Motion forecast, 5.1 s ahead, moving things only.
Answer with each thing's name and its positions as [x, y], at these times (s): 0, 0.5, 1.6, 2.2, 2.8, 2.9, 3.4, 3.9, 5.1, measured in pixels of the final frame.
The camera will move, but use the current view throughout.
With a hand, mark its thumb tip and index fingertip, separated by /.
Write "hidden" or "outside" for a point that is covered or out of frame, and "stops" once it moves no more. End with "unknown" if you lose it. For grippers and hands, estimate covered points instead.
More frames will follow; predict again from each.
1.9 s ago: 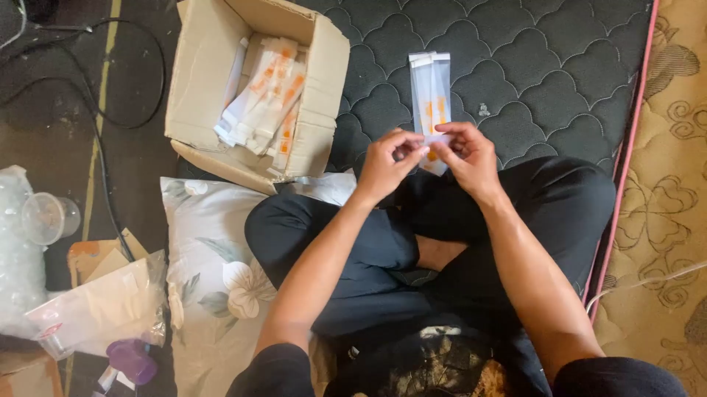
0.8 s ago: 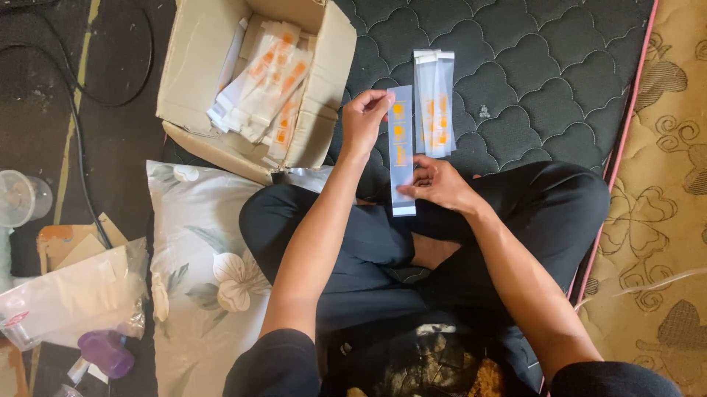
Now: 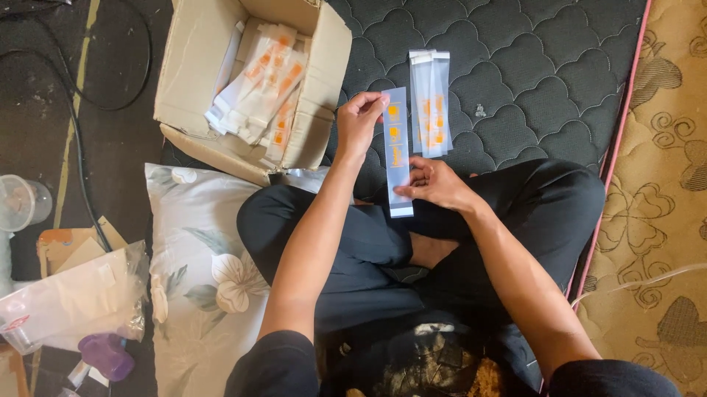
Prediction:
translucent plastic sleeve with orange print: [398, 152] [397, 152] [458, 144] [430, 125] [423, 123] [424, 124] [427, 122] [427, 122] [457, 142]
left hand: [387, 100]/[388, 96] [387, 101]/[386, 96] [428, 147]/[423, 148] [373, 129]/[369, 123] [365, 125]/[361, 120] [366, 128]/[364, 122] [363, 122]/[363, 118] [363, 123]/[363, 118] [400, 169]/[403, 145]
right hand: [397, 196]/[392, 169] [396, 196]/[392, 170] [434, 138]/[438, 139] [454, 125]/[457, 127] [462, 124]/[465, 124] [464, 124]/[466, 123] [468, 121]/[469, 122] [467, 122]/[468, 121] [473, 120]/[479, 116]

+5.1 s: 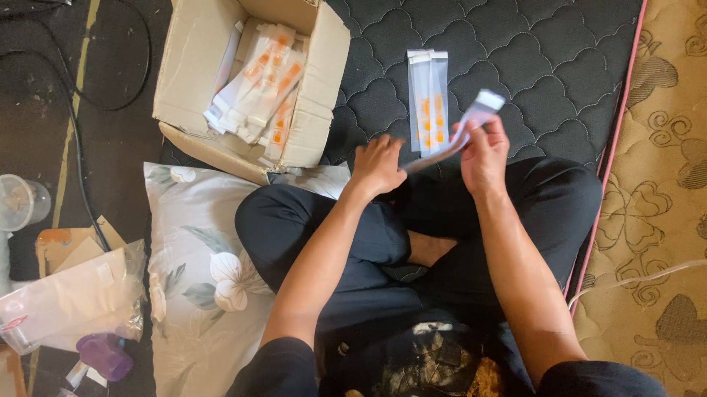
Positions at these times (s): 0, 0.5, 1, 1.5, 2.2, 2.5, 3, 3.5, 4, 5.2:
translucent plastic sleeve with orange print: [455, 143] [422, 146] [393, 143] [391, 141] [390, 141] [390, 141] [408, 151] [418, 155] [409, 148] [384, 144]
left hand: [399, 170]/[402, 146] [409, 127]/[410, 127] [383, 108]/[383, 106] [381, 105]/[380, 101] [381, 106]/[381, 103] [380, 106]/[381, 102] [387, 137]/[388, 138] [401, 156]/[405, 156] [401, 124]/[404, 123] [371, 105]/[372, 102]
right hand: [471, 121]/[477, 117] [423, 150]/[430, 137] [390, 192]/[393, 179] [389, 200]/[391, 186] [389, 201]/[390, 188] [389, 201]/[390, 188] [404, 181]/[407, 166] [424, 149]/[422, 149] [421, 148]/[409, 149] [403, 181]/[394, 188]

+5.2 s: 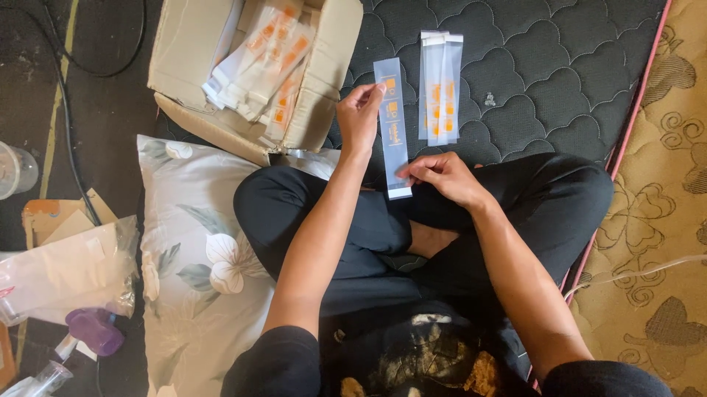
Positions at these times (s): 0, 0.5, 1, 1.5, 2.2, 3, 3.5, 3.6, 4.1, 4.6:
translucent plastic sleeve with orange print: [393, 129] [393, 128] [428, 107] [490, 132] [435, 108] [435, 108] [434, 107] [434, 107] [434, 107] [463, 117]
left hand: [382, 86]/[382, 84] [381, 87]/[382, 84] [387, 99]/[383, 91] [444, 129]/[451, 138] [369, 93]/[373, 88] [371, 91]/[375, 85] [367, 90]/[371, 85] [367, 91]/[370, 85] [367, 91]/[370, 85] [390, 143]/[394, 145]
right hand: [411, 169]/[400, 176] [411, 169]/[400, 176] [470, 118]/[479, 112] [440, 126]/[435, 125] [478, 112]/[477, 113] [484, 110]/[483, 110] [478, 114]/[478, 112] [478, 114]/[479, 112] [478, 113]/[479, 111] [496, 95]/[500, 91]

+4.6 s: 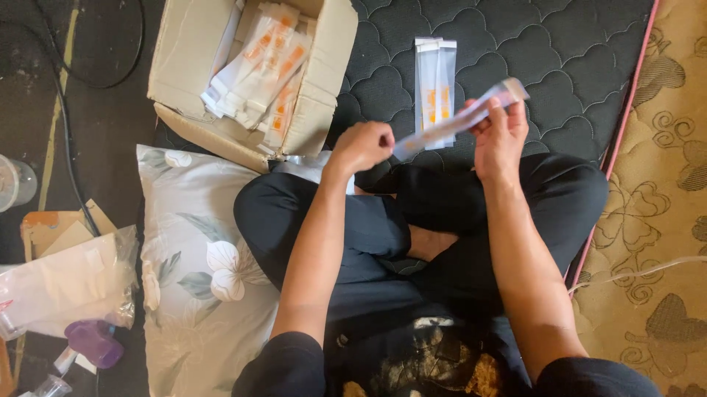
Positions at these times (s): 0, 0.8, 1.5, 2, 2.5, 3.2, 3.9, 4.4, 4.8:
translucent plastic sleeve with orange print: [460, 121] [404, 141] [401, 139] [400, 138] [399, 138] [415, 127] [425, 136] [413, 121] [414, 121]
left hand: [388, 149]/[392, 150] [390, 97]/[391, 101] [388, 97]/[387, 98] [387, 98]/[386, 98] [387, 97]/[385, 98] [362, 110]/[359, 109] [373, 135]/[367, 129] [364, 126]/[359, 124] [360, 123]/[358, 127]
right hand: [491, 100]/[495, 96] [394, 163]/[400, 146] [397, 201]/[398, 181] [395, 201]/[395, 183] [395, 201]/[395, 183] [463, 160]/[467, 156] [410, 129]/[410, 133] [475, 120]/[473, 120] [477, 119]/[474, 117]

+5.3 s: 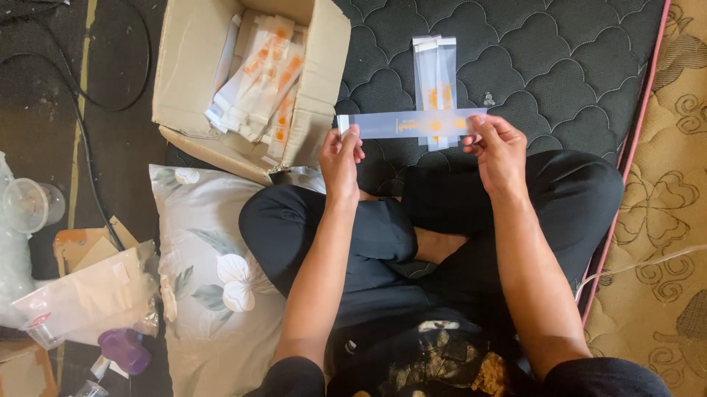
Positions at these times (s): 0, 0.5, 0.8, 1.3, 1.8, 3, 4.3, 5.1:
translucent plastic sleeve with orange print: [412, 125] [411, 124] [410, 125] [421, 120] [447, 149] [398, 143] [396, 152] [423, 133]
left hand: [356, 129]/[354, 133] [356, 129]/[355, 131] [354, 130]/[354, 132] [366, 133]/[368, 135] [407, 170]/[418, 144] [378, 102]/[378, 101] [379, 108]/[379, 109] [412, 133]/[420, 123]
right hand: [477, 119]/[473, 118] [476, 120]/[472, 120] [475, 120]/[470, 120] [480, 120]/[481, 118] [467, 125]/[471, 120] [405, 188]/[405, 171] [403, 201]/[405, 195] [445, 130]/[424, 128]

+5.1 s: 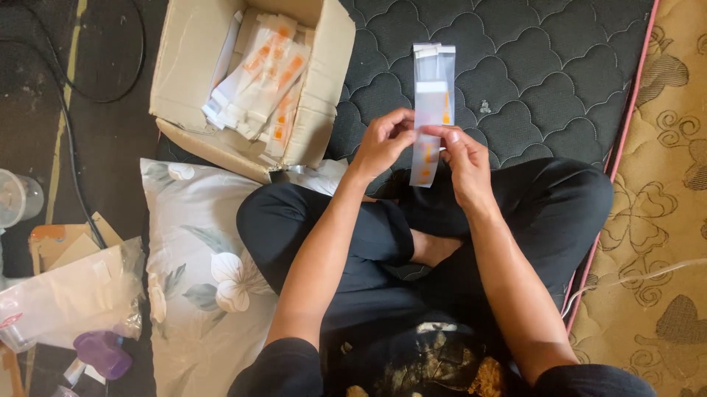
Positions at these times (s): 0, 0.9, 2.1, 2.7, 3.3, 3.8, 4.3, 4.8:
translucent plastic sleeve with orange print: [428, 135] [403, 140] [426, 116] [430, 101] [418, 100] stops
translucent plastic sleeve with orange print: [247, 68] [247, 68] [247, 68] [247, 68] [247, 68] [247, 68] [250, 63] [293, 47]
left hand: [416, 134]/[425, 124] [399, 107]/[400, 115] [424, 86]/[424, 92] [429, 82]/[420, 80] [386, 52]/[388, 72] [275, 105]/[247, 89] [252, 89]/[250, 87] [288, 78]/[281, 69]
right hand: [449, 132]/[428, 129] [415, 207]/[405, 206] [435, 189]/[427, 175] [437, 154]/[431, 149] [398, 139]/[400, 124] [237, 72]/[256, 105] [254, 68]/[283, 85] [272, 34]/[282, 39]

